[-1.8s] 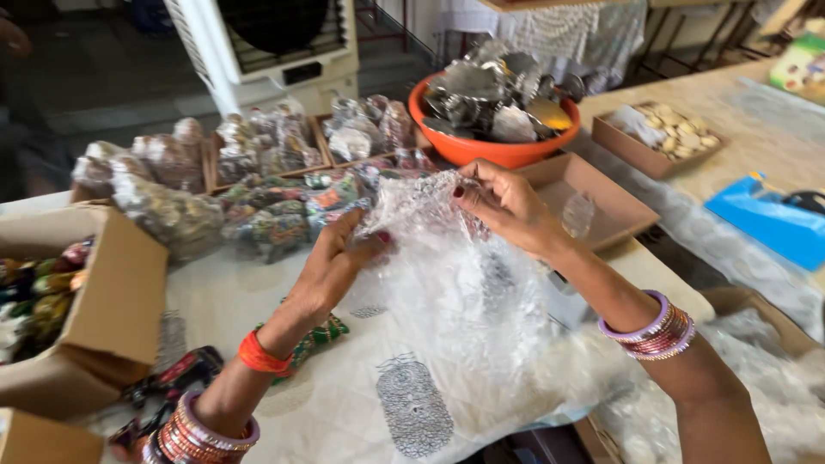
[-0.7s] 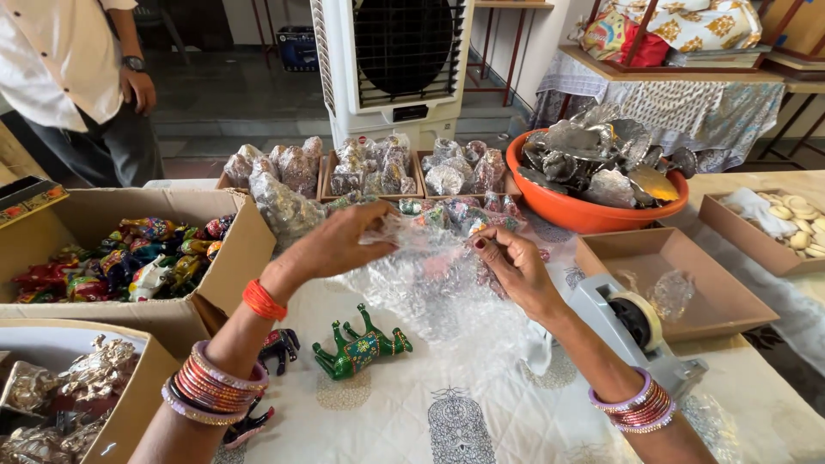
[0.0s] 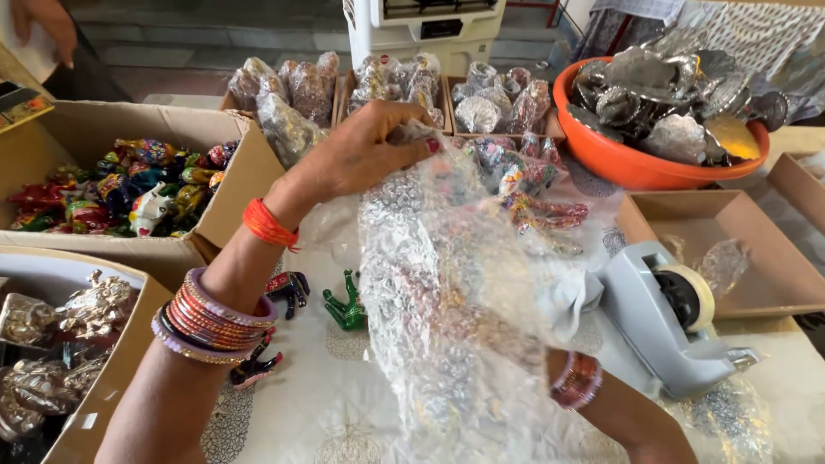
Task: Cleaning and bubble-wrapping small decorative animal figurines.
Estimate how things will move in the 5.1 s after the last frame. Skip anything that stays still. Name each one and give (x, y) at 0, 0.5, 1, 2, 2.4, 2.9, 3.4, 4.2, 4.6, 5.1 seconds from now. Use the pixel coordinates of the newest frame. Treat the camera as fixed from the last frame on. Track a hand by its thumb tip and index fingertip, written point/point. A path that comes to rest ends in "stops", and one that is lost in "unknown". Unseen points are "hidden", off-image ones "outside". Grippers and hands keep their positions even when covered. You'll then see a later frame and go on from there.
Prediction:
clear bubble wrap sheet: (445, 296) (394, 236) (399, 261) (404, 278) (405, 328) (399, 326) (385, 340) (411, 313) (405, 305) (415, 305)
green painted camel figurine: (355, 309) (399, 306) (415, 297) (419, 310) (445, 370) (444, 370) (433, 304) (411, 302) stops
left hand: (435, 150)/(431, 148) (403, 141)/(402, 142) (417, 187)/(418, 181) (434, 214)/(427, 218) (436, 266)/(430, 267) (445, 284)/(446, 277) (433, 309)/(438, 302) (443, 255)/(444, 254) (433, 241)/(434, 237) (433, 246)/(426, 216)
right hand: (425, 293)/(416, 268) (445, 303)/(426, 275) (440, 288)/(428, 271) (498, 287)/(496, 281) (469, 336)/(471, 329) (493, 452)/(457, 382) (457, 298)/(438, 286) (455, 311)/(441, 266) (480, 281)/(458, 267) (466, 286)/(464, 278)

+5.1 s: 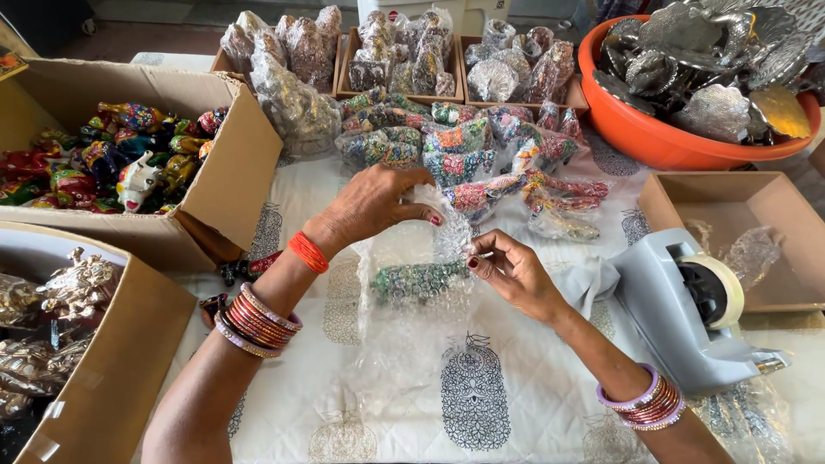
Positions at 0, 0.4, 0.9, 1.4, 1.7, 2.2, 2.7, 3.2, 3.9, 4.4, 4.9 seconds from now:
clear bubble wrap sheet: (415, 284) (413, 296) (411, 295) (409, 295) (415, 289) (433, 291) (447, 277) (393, 261) (416, 282) (429, 279) (428, 278)
green painted camel figurine: (416, 281) (413, 281) (406, 278) (407, 275) (414, 275) (436, 277) (437, 277) (386, 257) (410, 286) (424, 282) (424, 269)
left hand: (437, 222)/(430, 187) (398, 199)/(382, 168) (359, 260)/(354, 245) (347, 257)/(337, 237) (351, 260)/(339, 245) (443, 310)/(432, 240) (435, 314)/(436, 255) (378, 266)/(396, 236) (407, 278)/(409, 251) (424, 289)/(396, 243) (407, 260)/(418, 242)
right hand: (472, 265)/(470, 255) (470, 262)/(469, 257) (468, 255)/(468, 254) (480, 248)/(479, 246) (483, 248)/(482, 244) (485, 249)/(483, 244) (494, 247)/(486, 243) (508, 248)/(494, 247) (460, 283)/(455, 273) (465, 281)/(463, 273) (470, 288)/(458, 264)

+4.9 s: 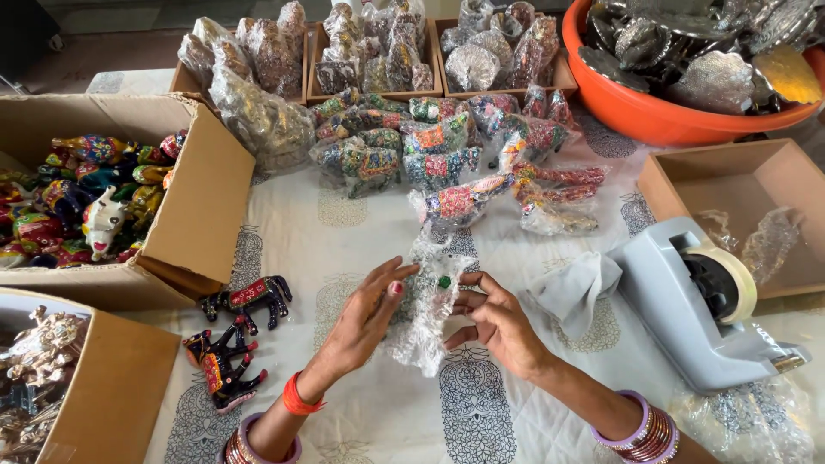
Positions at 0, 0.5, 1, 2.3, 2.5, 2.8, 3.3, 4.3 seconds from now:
clear bubble wrap sheet: (425, 304) (429, 281) (422, 293) (407, 317) (407, 315) (408, 313) (401, 309) (391, 317)
green painted camel figurine: (420, 296) (426, 285) (416, 301) (408, 326) (407, 324) (406, 322) (402, 318) (395, 328)
left hand: (401, 290)/(411, 265) (433, 341)/(411, 276) (403, 313)/(390, 249) (399, 318)/(397, 277) (396, 312)/(395, 277) (377, 284)/(388, 265) (360, 277)/(365, 253) (364, 274)/(384, 286)
right hand: (472, 309)/(456, 284) (456, 306)/(456, 286) (452, 302)/(454, 270) (432, 295)/(432, 291) (430, 291)/(430, 290) (430, 293)/(416, 275) (424, 291)/(417, 267) (446, 324)/(375, 315)

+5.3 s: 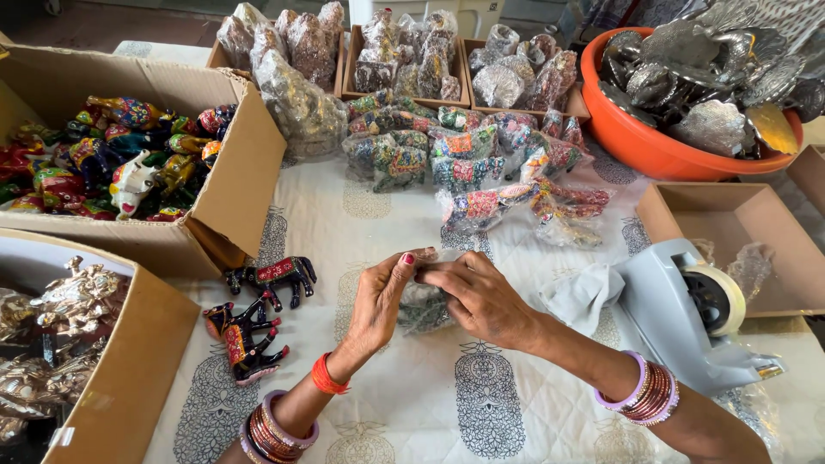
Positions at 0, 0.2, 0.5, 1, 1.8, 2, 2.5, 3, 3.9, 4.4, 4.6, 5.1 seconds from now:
clear bubble wrap sheet: (425, 299) (428, 296) (428, 295) (430, 295) (443, 296) (443, 299) (416, 302) (409, 302) (411, 306) (430, 308) (434, 308) (440, 304)
green painted camel figurine: (424, 307) (426, 306) (429, 305) (431, 302) (441, 301) (440, 304) (417, 312) (412, 313) (413, 322) (428, 317) (433, 315) (441, 308)
left hand: (409, 259)/(430, 255) (416, 259)/(427, 244) (430, 284)/(430, 259) (426, 282)/(428, 270) (432, 282)/(432, 274) (431, 286)/(432, 277) (425, 285)/(427, 274) (405, 269)/(406, 260) (409, 265)/(418, 265) (403, 268)/(410, 267) (405, 270)/(412, 270) (433, 292)/(419, 280)
right hand: (450, 300)/(425, 277) (454, 293)/(438, 273) (452, 290)/(443, 271) (458, 295)/(455, 268) (482, 272)/(488, 260) (482, 274)/(494, 266) (438, 303)/(425, 277) (421, 327)/(419, 296) (418, 331)/(415, 303) (442, 306)/(443, 277) (455, 298)/(456, 233) (456, 278)/(460, 267)

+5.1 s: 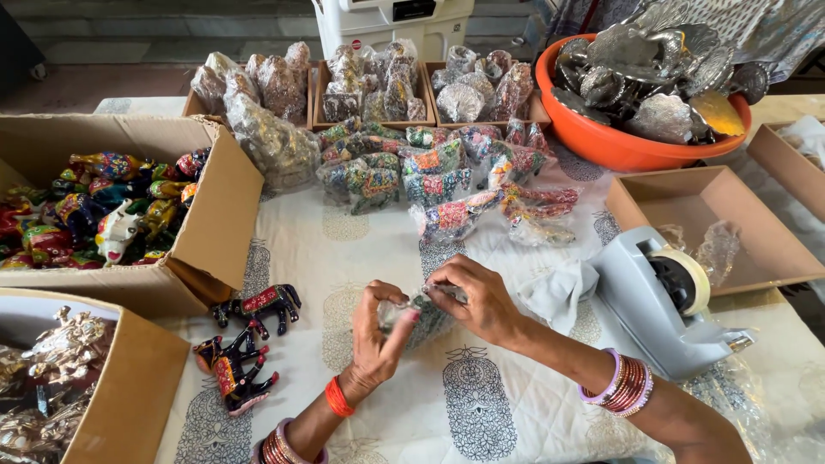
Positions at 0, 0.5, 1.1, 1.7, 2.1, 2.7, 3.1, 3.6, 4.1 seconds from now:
clear bubble wrap sheet: (418, 320) (426, 313) (436, 308) (421, 322) (458, 294) (427, 327) (418, 337) (414, 341) (414, 330)
green painted camel figurine: (419, 324) (429, 315) (436, 311) (421, 324) (458, 297) (436, 322) (427, 332) (424, 334) (414, 331)
left hand: (409, 309)/(395, 298) (428, 325)/(415, 301) (421, 336)/(424, 321) (388, 383)/(397, 369) (463, 306)/(455, 263) (394, 341)/(405, 308) (396, 355)/(401, 323) (403, 355)/(406, 317) (396, 341)/(405, 303)
right hand: (430, 293)/(433, 281) (452, 288)/(442, 280) (469, 310)/(457, 304) (466, 312)/(459, 312) (470, 317)/(469, 312) (514, 299)/(509, 267) (466, 392)/(446, 294) (423, 349)/(423, 328) (427, 324)/(425, 312)

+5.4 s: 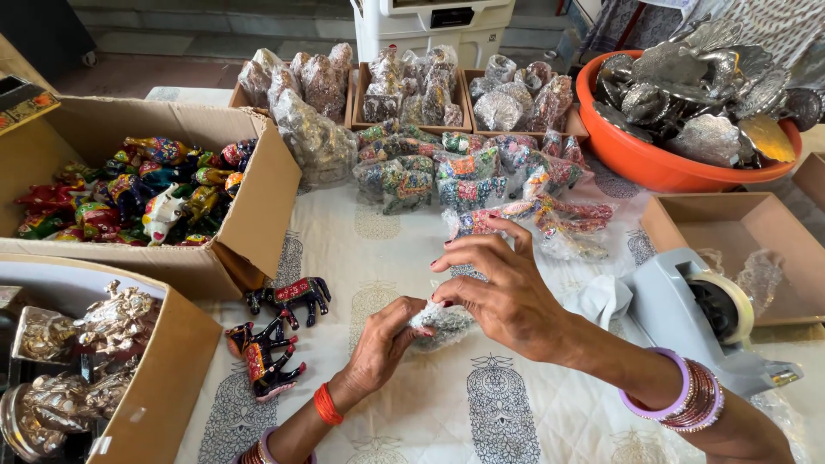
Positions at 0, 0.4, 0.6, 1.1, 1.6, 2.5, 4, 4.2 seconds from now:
clear bubble wrap sheet: (442, 325) (448, 320) (448, 307) (449, 321) (448, 313) (437, 307) (460, 332) (462, 344)
green painted camel figurine: (442, 330) (447, 326) (444, 319) (448, 327) (445, 322) (436, 322) (463, 337) (466, 345)
left hand: (427, 329)/(431, 304) (428, 329)/(429, 309) (418, 320)/(415, 301) (429, 328)/(428, 317) (423, 325)/(423, 308) (408, 311)/(409, 308) (438, 345)/(427, 314) (442, 356)/(422, 305)
right hand: (454, 301)/(440, 298) (474, 289)/(465, 289) (519, 242)/(515, 241) (453, 305)/(446, 303) (521, 235)/(523, 237) (483, 323)/(506, 223) (448, 303)/(438, 253) (449, 315)/(429, 274)

